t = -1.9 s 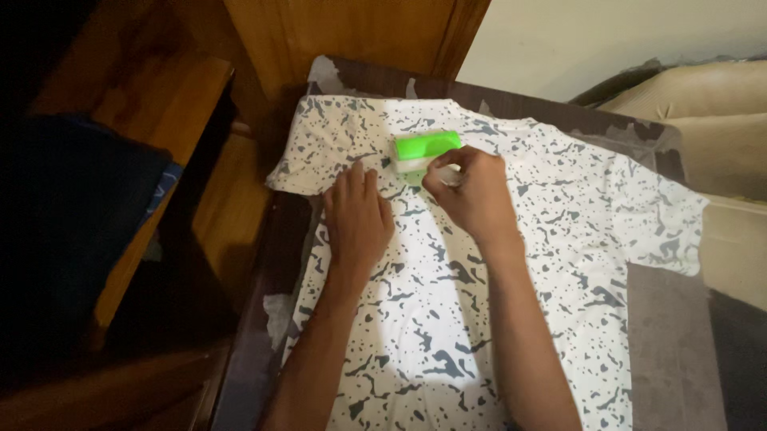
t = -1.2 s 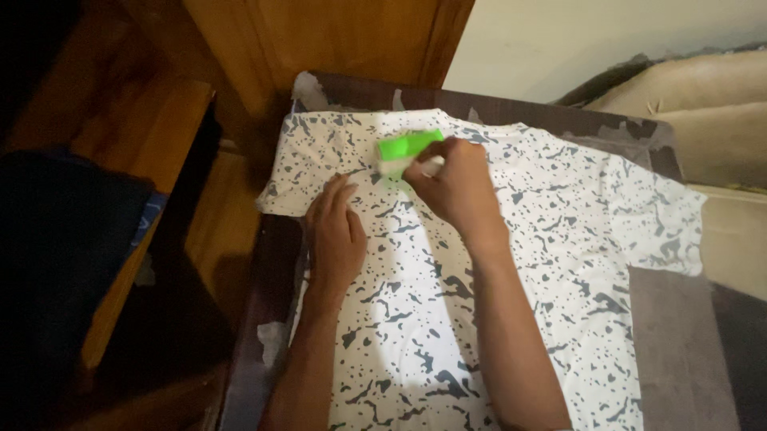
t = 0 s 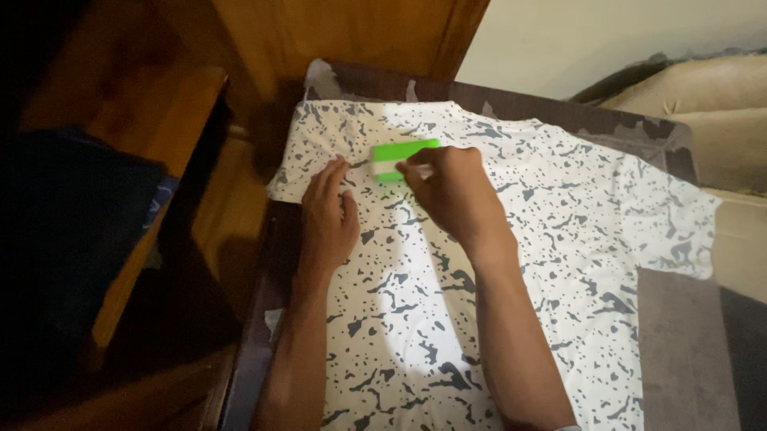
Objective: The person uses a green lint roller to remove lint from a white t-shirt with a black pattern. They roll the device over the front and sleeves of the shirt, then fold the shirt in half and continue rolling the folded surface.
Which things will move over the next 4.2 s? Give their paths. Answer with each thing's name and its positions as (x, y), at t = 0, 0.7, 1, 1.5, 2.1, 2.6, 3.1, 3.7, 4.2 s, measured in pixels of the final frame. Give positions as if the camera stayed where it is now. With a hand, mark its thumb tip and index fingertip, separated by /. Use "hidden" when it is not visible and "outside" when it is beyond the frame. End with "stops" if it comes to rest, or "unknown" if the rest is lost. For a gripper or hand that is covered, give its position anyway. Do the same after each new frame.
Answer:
green lint roller with white handle: (401, 160) (393, 154) (394, 119) (390, 127) (391, 130) (392, 137) (339, 181) (310, 166) (305, 170)
left hand: (347, 192)/(345, 163) (349, 194)/(341, 160) (347, 194)/(342, 164) (347, 195)/(341, 165) (347, 194)/(340, 164) (338, 198)/(337, 162) (274, 202)/(266, 212) (275, 192)/(249, 177) (266, 194)/(243, 185)
right hand: (399, 172)/(400, 166) (392, 189)/(387, 173) (397, 178)/(387, 144) (404, 175)/(388, 144) (401, 176)/(392, 152) (398, 172)/(392, 153) (355, 198)/(353, 183) (312, 161)/(323, 161) (306, 160)/(324, 164)

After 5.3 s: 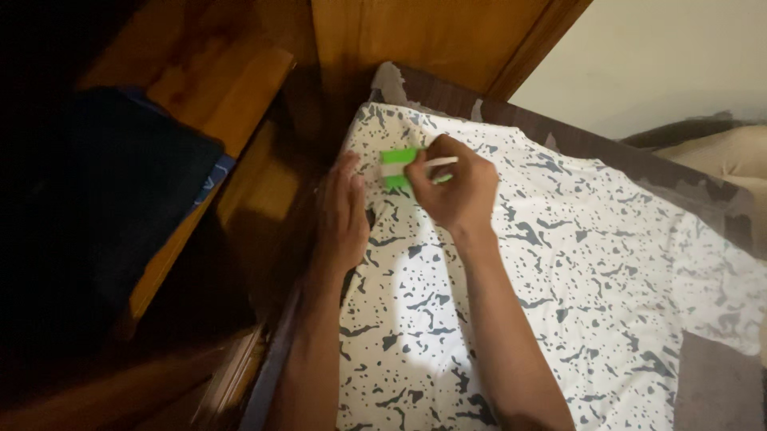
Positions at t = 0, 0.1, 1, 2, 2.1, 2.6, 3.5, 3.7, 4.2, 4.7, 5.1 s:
green lint roller with white handle: (404, 168) (418, 165) (460, 192) (467, 174) (469, 164) (479, 168) (473, 247) (474, 245) (484, 280) (463, 320) (464, 361)
left hand: (355, 176)/(360, 151) (372, 187)/(369, 167) (413, 204)/(399, 168) (431, 206)/(428, 166) (430, 207)/(428, 168) (425, 189)/(426, 169) (419, 185)/(429, 172) (421, 184)/(432, 174) (409, 271)/(422, 242) stops
right hand: (417, 149)/(420, 155) (432, 149)/(439, 154) (474, 165)/(477, 175) (474, 176)/(480, 175) (475, 170)/(478, 169) (470, 191)/(481, 176) (474, 250)/(484, 240) (476, 260)/(489, 247) (473, 308)/(482, 298) (472, 324)/(479, 321) (477, 365)/(467, 355)

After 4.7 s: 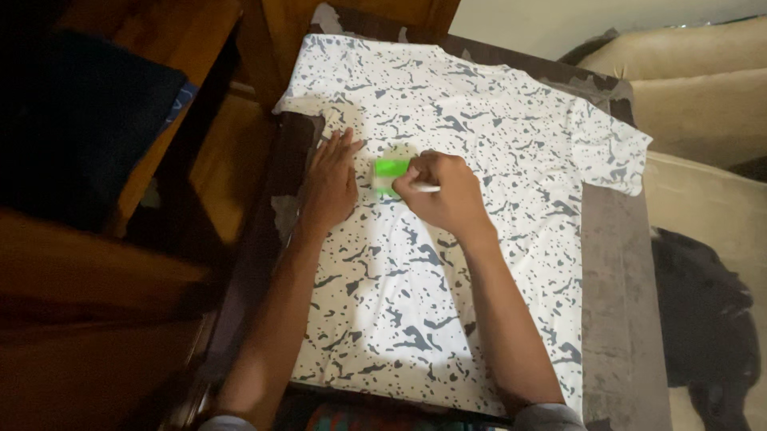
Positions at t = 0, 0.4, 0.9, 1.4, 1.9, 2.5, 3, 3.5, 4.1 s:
green lint roller with white handle: (394, 178) (398, 206) (408, 227) (416, 238) (424, 303) (425, 298) (437, 358) (451, 402) (514, 416)
left hand: (350, 165)/(359, 142) (352, 166)/(360, 142) (354, 167)/(362, 144) (354, 169)/(361, 146) (371, 223)/(369, 192) (369, 306)/(376, 276) (373, 323)/(383, 302) (394, 349)/(427, 332) (433, 338)/(429, 294)
right hand: (401, 178)/(408, 178) (407, 204)/(401, 204) (416, 227)/(412, 225) (417, 281)/(415, 258) (424, 312)/(417, 300) (434, 336)/(431, 319) (444, 388)/(438, 376) (457, 418)/(449, 404) (529, 430)/(515, 418)

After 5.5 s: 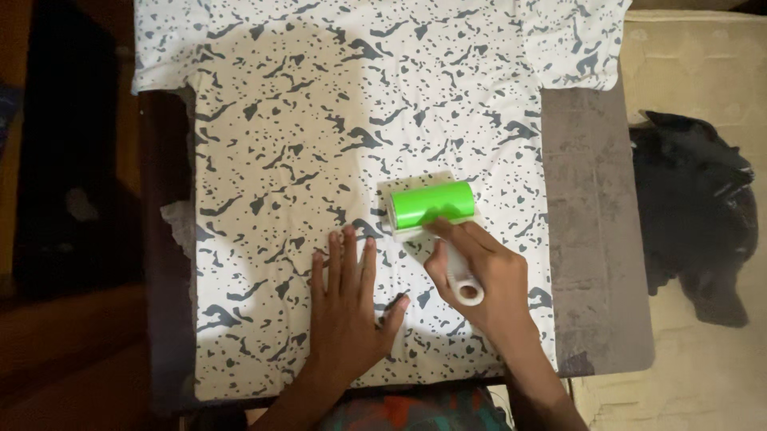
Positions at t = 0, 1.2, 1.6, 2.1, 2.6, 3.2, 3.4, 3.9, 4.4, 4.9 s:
green lint roller with white handle: (434, 215) (457, 197) (450, 148) (420, 94) (426, 54) (438, 55) (426, 18) (424, 29) (430, 55) (439, 48)
left hand: (405, 297)/(366, 240) (412, 261)/(392, 210) (424, 274)/(409, 221) (427, 279)/(431, 225) (385, 124)/(368, 82) (370, 121)/(351, 72) (370, 121)/(353, 74) (371, 120)/(352, 73) (372, 120)/(353, 72) (377, 122)/(360, 74)
right hand: (445, 254)/(441, 231) (459, 208)/(455, 205) (452, 158)/(449, 149) (441, 86)/(435, 90) (425, 68)/(424, 54) (436, 67)/(444, 60) (416, 78)/(423, 53) (410, 90)/(430, 53) (452, 75)/(441, 61) (442, 76)/(448, 66)

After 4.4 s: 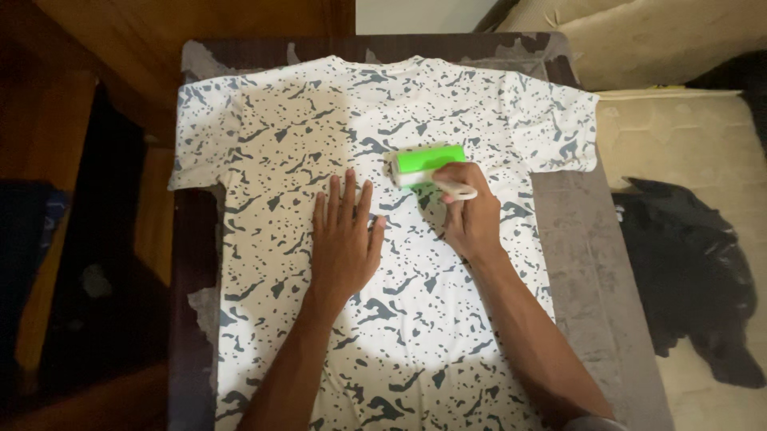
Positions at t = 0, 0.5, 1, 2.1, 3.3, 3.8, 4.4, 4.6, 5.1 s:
green lint roller with white handle: (430, 168) (437, 162) (508, 190) (509, 235) (535, 384) outside outside outside outside
left hand: (384, 219)/(366, 181) (388, 219)/(372, 182) (388, 223)/(375, 183) (437, 274)/(431, 226) (441, 397)/(434, 347) (442, 422)/(432, 371) outside/(435, 430) outside outside/(340, 404)
right hand: (450, 182)/(440, 172) (442, 183)/(446, 175) (509, 201)/(514, 199) (522, 236)/(520, 234) (556, 401)/(541, 391) outside outside outside outside

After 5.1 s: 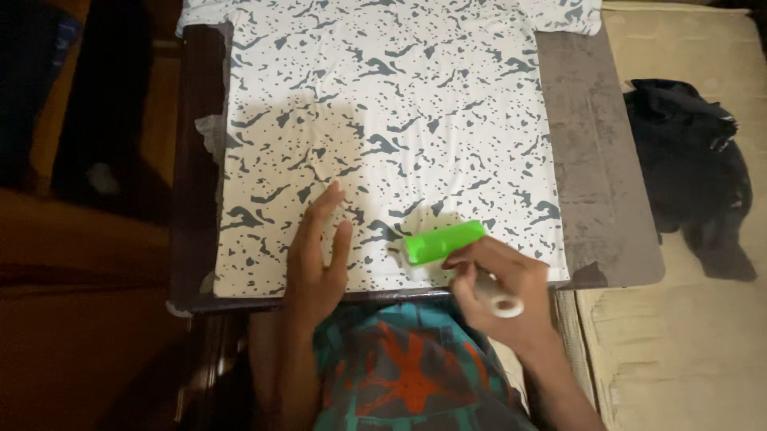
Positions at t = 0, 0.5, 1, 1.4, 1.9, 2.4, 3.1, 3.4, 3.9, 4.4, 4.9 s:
green lint roller with white handle: (447, 251) (426, 236) (379, 237) (304, 195) (305, 188) (346, 209) (404, 167) (405, 149) (401, 106) (405, 118) (427, 98)
left hand: (346, 225)/(340, 191) (346, 230)/(305, 193) (302, 224)/(250, 198) (269, 203)/(239, 167) (248, 208)/(234, 172) (299, 204)/(297, 173) (335, 204)/(324, 160) (336, 200)/(323, 156) (333, 170)/(339, 152) (361, 88)/(371, 77) (376, 120)/(378, 90)
right hand: (468, 268)/(456, 261) (422, 263)/(421, 256) (395, 255)/(390, 248) (329, 217)/(318, 200) (329, 213)/(318, 200) (366, 230)/(352, 221) (417, 196)/(410, 178) (414, 160)/(409, 156) (406, 129)/(406, 116) (417, 137)/(411, 131) (434, 128)/(433, 107)

